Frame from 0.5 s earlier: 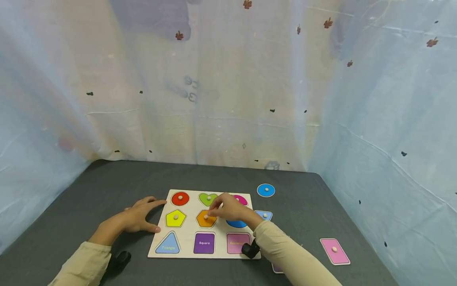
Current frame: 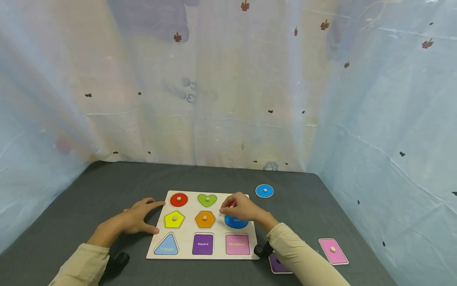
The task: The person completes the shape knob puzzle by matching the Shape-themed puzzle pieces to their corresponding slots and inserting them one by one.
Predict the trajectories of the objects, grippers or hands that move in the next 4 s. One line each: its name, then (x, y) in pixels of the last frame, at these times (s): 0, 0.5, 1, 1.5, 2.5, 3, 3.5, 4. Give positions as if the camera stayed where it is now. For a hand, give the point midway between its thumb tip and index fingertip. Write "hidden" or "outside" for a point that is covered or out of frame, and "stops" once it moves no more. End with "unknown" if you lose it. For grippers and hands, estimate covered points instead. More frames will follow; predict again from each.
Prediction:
right hand: (217, 212) (233, 206) (247, 197) (254, 195) (262, 191) stops

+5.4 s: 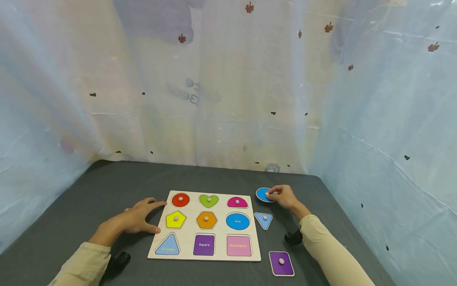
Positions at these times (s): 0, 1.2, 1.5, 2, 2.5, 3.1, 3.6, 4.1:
blue oval puzzle piece: (266, 195) (257, 200) (256, 201) (253, 205) (249, 209) (247, 212) (243, 216) (239, 218)
right hand: (265, 196) (255, 201) (254, 203) (251, 207) (248, 210) (245, 214) (241, 218) (238, 220)

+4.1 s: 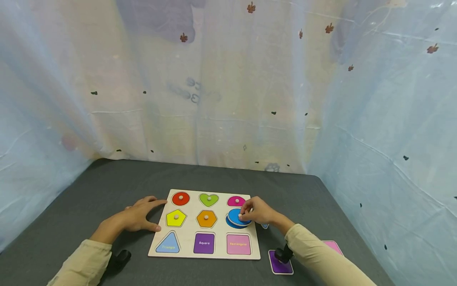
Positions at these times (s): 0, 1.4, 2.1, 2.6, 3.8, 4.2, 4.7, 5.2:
light blue triangle puzzle piece: (265, 226) (265, 226) (265, 226) (265, 226) (265, 219) stops
right hand: (238, 219) (236, 221) (239, 213) (248, 210) (262, 216) stops

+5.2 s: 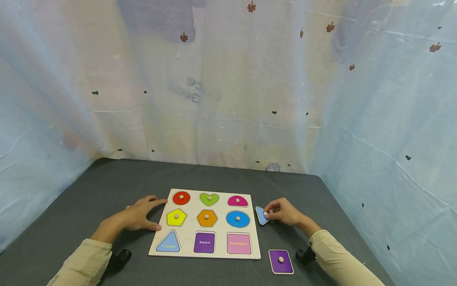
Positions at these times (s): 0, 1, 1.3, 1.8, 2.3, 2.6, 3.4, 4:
light blue triangle puzzle piece: (264, 216) (254, 213) (249, 213) (239, 216) (232, 217) (227, 220) (215, 222) (201, 226)
right hand: (262, 216) (252, 213) (248, 214) (238, 217) (231, 219) (226, 222) (213, 225) (200, 228)

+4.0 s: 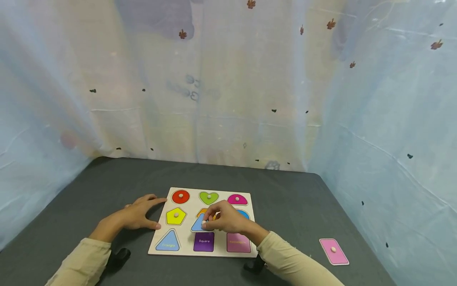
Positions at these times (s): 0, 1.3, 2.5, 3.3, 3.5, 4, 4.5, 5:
light blue triangle puzzle piece: (201, 225) (175, 238) (168, 242) stops
right hand: (200, 227) (173, 240) (165, 245) (165, 244) (166, 239) (176, 237) (189, 235) (205, 236)

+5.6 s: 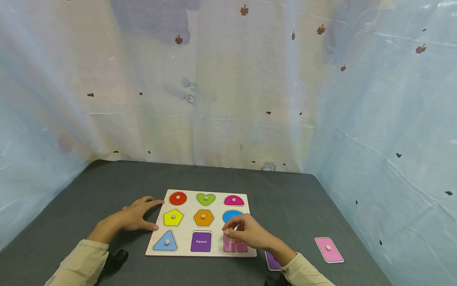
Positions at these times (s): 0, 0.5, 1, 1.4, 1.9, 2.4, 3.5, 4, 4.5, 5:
purple square puzzle piece: (273, 262) (273, 262) (273, 262) (273, 262) (273, 262) (273, 262) (277, 253) (278, 253) (277, 253) (277, 248)
right hand: (221, 234) (237, 238) (251, 237) (259, 239) (268, 237) (277, 246) (274, 257) (274, 258) (274, 258) (273, 253)

